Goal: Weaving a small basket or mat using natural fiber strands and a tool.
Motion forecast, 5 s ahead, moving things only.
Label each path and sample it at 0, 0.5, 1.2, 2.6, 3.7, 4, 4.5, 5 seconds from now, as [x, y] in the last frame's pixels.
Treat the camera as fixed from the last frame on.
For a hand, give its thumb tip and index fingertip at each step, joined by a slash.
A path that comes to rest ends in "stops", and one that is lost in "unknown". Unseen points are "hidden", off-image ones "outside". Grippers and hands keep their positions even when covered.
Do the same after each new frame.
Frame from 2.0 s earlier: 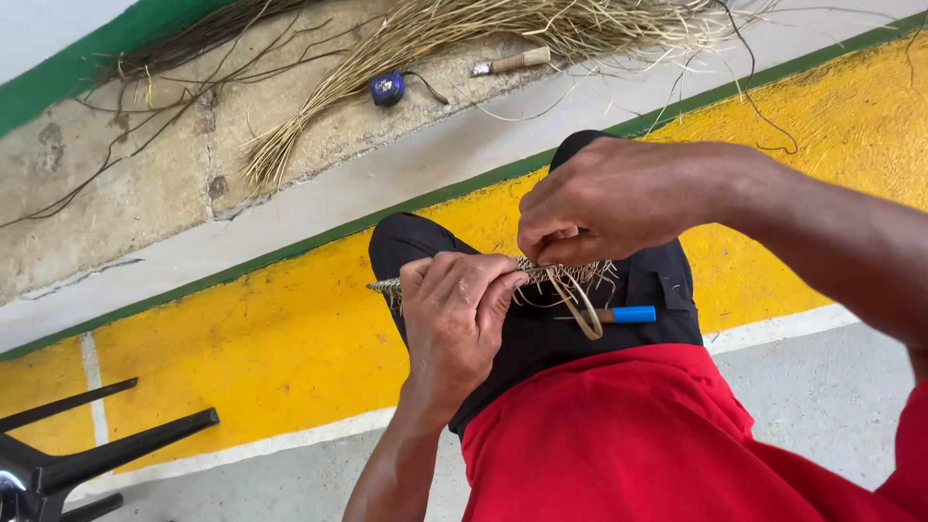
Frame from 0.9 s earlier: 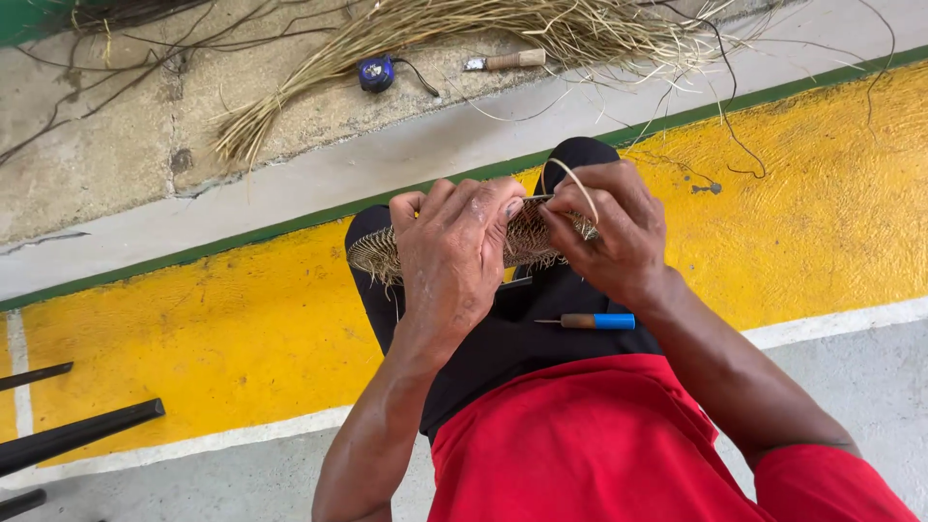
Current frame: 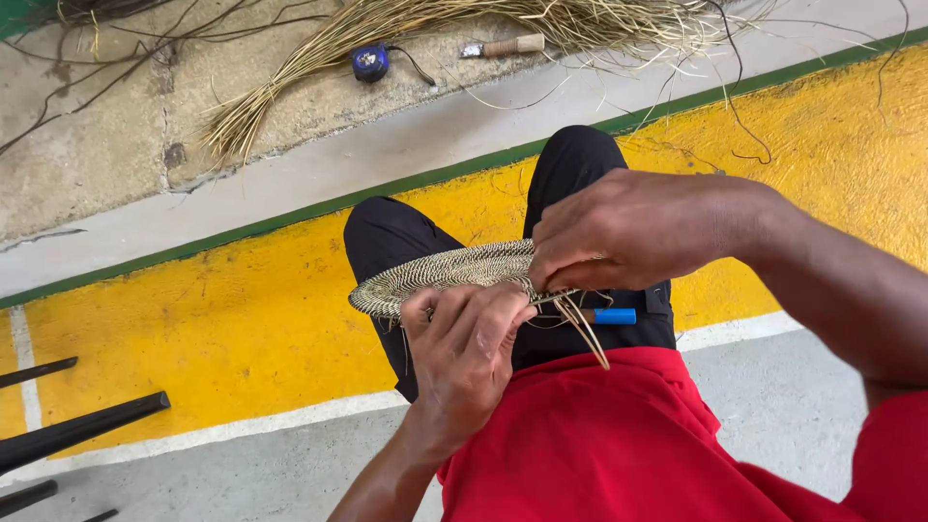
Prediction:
oval woven fiber mat: [476, 278] [481, 253] [476, 265] [476, 252] [471, 249] [470, 247] [458, 228] [465, 198]
blue-handled awl: [597, 316] [597, 316] [597, 316] [597, 316] [597, 316] [597, 316] [597, 316] [583, 274]
thin pale weaving strand: [586, 334] [582, 297] [575, 213] [593, 103] [594, 101] [595, 97] [588, 176] [540, 119]
left hand: [531, 307]/[523, 296] [528, 266]/[520, 261] [519, 232]/[512, 223] [486, 175]/[527, 133] [497, 185]/[524, 144] [497, 183]/[524, 143] [470, 153]/[448, 160] [473, 162]/[465, 157]
right hand: [553, 285]/[532, 271] [551, 179]/[544, 166] [546, 189]/[533, 183] [580, 186]/[601, 163] [550, 184]/[554, 180] [549, 178]/[551, 175] [642, 285]/[652, 277] [582, 311]/[575, 286]

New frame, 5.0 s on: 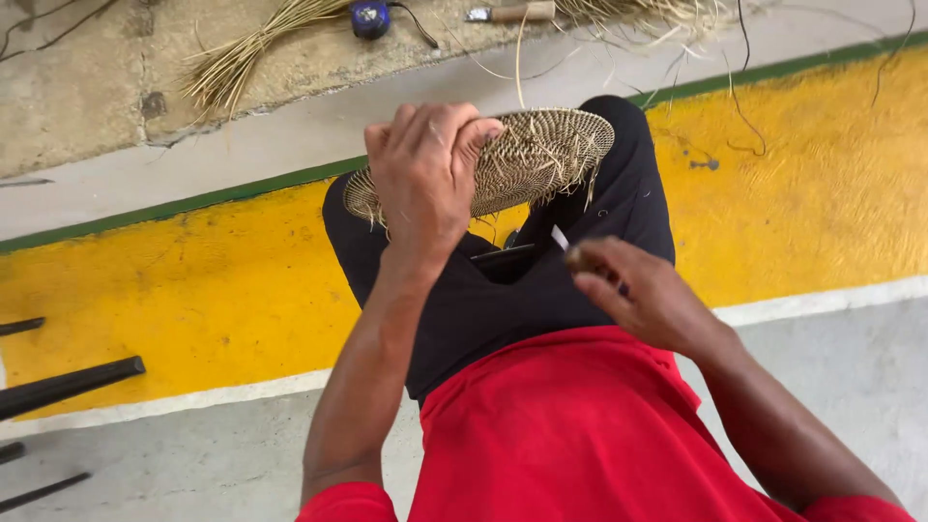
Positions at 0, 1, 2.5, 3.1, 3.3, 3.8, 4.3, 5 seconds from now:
oval woven fiber mat: [481, 164] [502, 193] [498, 207] [496, 196] stops
blue-handled awl: [583, 261] [567, 219] [559, 234] [552, 220] [547, 214] [542, 216] stops
left hand: [494, 128]/[487, 125] [532, 189]/[507, 180] [522, 189]/[506, 176] [517, 186]/[499, 173] [517, 190]/[503, 171] [511, 193]/[496, 175] [507, 195]/[493, 175] [500, 193]/[489, 170]
right hand: [578, 297]/[574, 272] [570, 230]/[558, 198] [556, 242]/[545, 190] [549, 240]/[538, 185] [548, 235]/[540, 181] [543, 234]/[532, 181] [538, 237]/[528, 185] [546, 230]/[528, 188]

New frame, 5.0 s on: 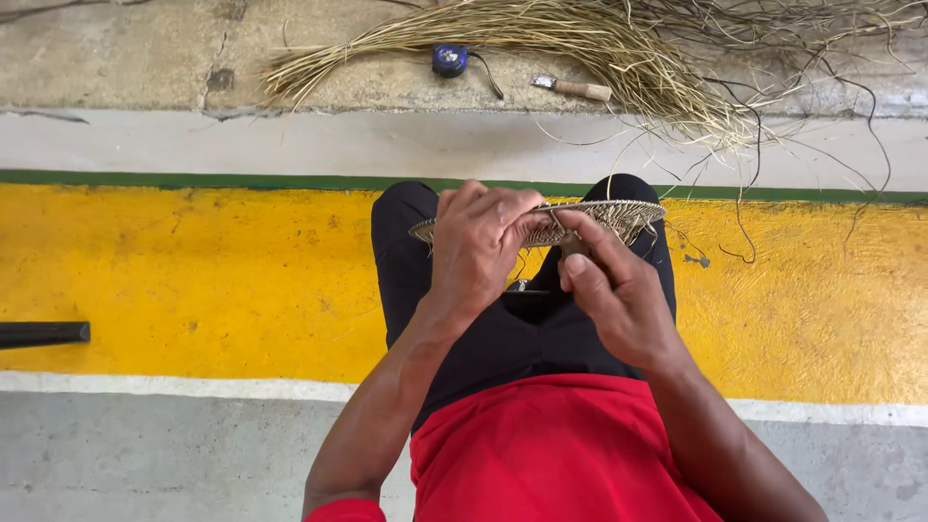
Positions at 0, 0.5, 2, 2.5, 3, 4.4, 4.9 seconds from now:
oval woven fiber mat: [536, 225] [525, 230] [560, 269] [554, 267] [556, 245] [528, 262] [538, 256]
blue-handled awl: [574, 251] [579, 265] [586, 393] stops
thin pale weaving strand: [621, 152] [621, 152] [642, 258] [644, 228] stops
left hand: [538, 222]/[534, 198] [533, 225]/[528, 205] [507, 282]/[503, 259] [505, 274]/[498, 252] [507, 260]/[497, 237] [510, 296]/[504, 275] [511, 311]/[479, 325]
right hand: [573, 264]/[559, 222] [559, 276]/[559, 225] [667, 348]/[663, 338] outside unknown

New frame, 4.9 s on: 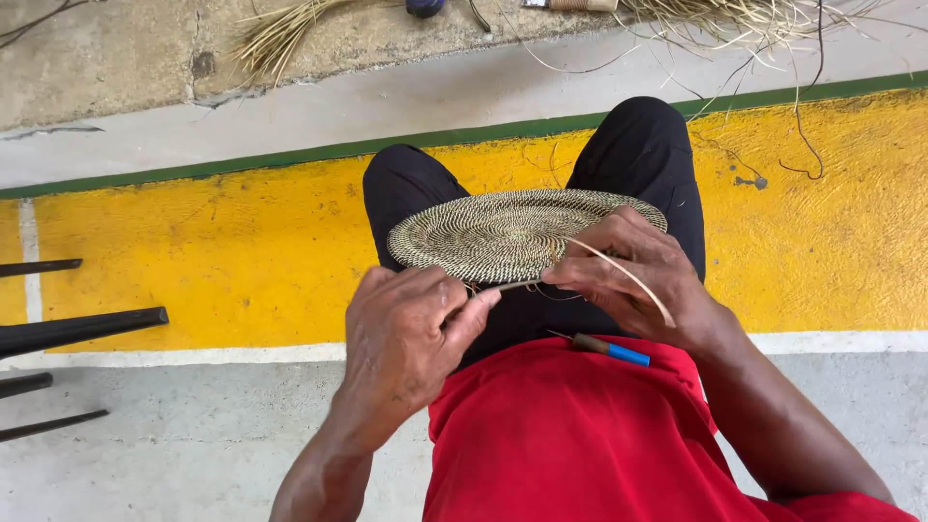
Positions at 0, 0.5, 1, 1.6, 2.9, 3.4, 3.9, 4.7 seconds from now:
oval woven fiber mat: [525, 235] [501, 240] [495, 245] [489, 224] [496, 221] [516, 248] [511, 240] [496, 223]
thin pale weaving strand: [624, 270] [624, 270] [624, 270] [595, 192] [601, 152] [609, 196] [604, 180] [592, 142]
left hand: [495, 305]/[461, 323] [519, 277]/[518, 263] [521, 257]/[529, 236] [515, 193]/[547, 167] [515, 195]/[539, 158] [522, 208]/[585, 177] [544, 200]/[544, 179] [516, 178]/[549, 152]
right hand: [573, 290]/[551, 270] [565, 268]/[584, 233] [565, 251]/[583, 230] [682, 273]/[653, 252] [560, 192]/[563, 180] [615, 148]/[595, 138] unknown

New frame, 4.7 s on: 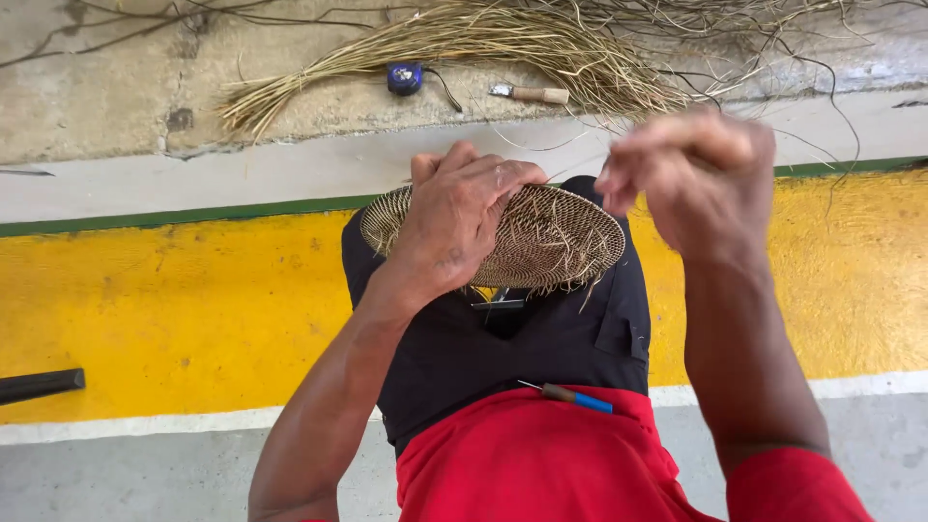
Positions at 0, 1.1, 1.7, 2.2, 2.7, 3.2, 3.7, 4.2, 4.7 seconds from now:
thin pale weaving strand: [577, 167] [593, 160] [557, 226] [545, 149] [539, 146] [578, 158] [578, 154] [575, 163] [572, 163]
left hand: [512, 197]/[541, 177] [508, 200]/[546, 174] [523, 207]/[560, 191] [528, 190]/[535, 179] [525, 180]/[534, 176] [519, 184]/[545, 165] [528, 182]/[547, 163] stops
right hand: [628, 159]/[606, 151] [564, 207]/[580, 198] [561, 189]/[552, 174] [570, 133]/[554, 124] [554, 70]/[569, 103] [561, 201]/[571, 178] [551, 188]/[566, 186] [549, 197]/[561, 192] [547, 198]/[554, 194]

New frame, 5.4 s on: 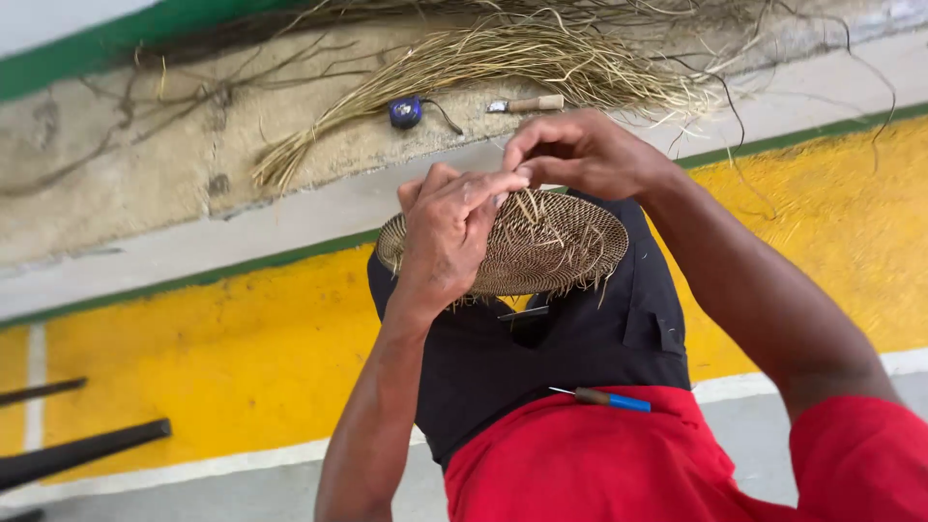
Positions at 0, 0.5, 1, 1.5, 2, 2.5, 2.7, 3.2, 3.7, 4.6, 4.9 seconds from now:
oval woven fiber mat: [502, 244] [512, 242] [508, 240] [484, 249] [476, 253] [478, 252] [476, 250] [476, 251] [479, 253] [520, 241] [519, 240]
thin pale weaving strand: [529, 203] [510, 151] [514, 150] [541, 172] [538, 157] [539, 159] [538, 160] [533, 167] [526, 184] [507, 176] [503, 173]
left hand: [506, 196]/[525, 178] [507, 188]/[505, 178] [500, 180]/[510, 173] [489, 194]/[514, 172] [495, 195]/[511, 172] [494, 192]/[511, 165] [496, 189]/[511, 166] [498, 193]/[511, 165] [490, 201]/[506, 177] [497, 198]/[492, 195] [500, 198]/[495, 192]
right hand: [527, 159]/[515, 153] [521, 143]/[503, 125] [507, 101]/[526, 122] [542, 211]/[540, 197] [526, 194]/[532, 179] [525, 194]/[532, 184] [526, 193]/[531, 187] [521, 200]/[525, 192] [521, 214]/[522, 198] [496, 160]/[511, 170] [484, 139]/[513, 143]

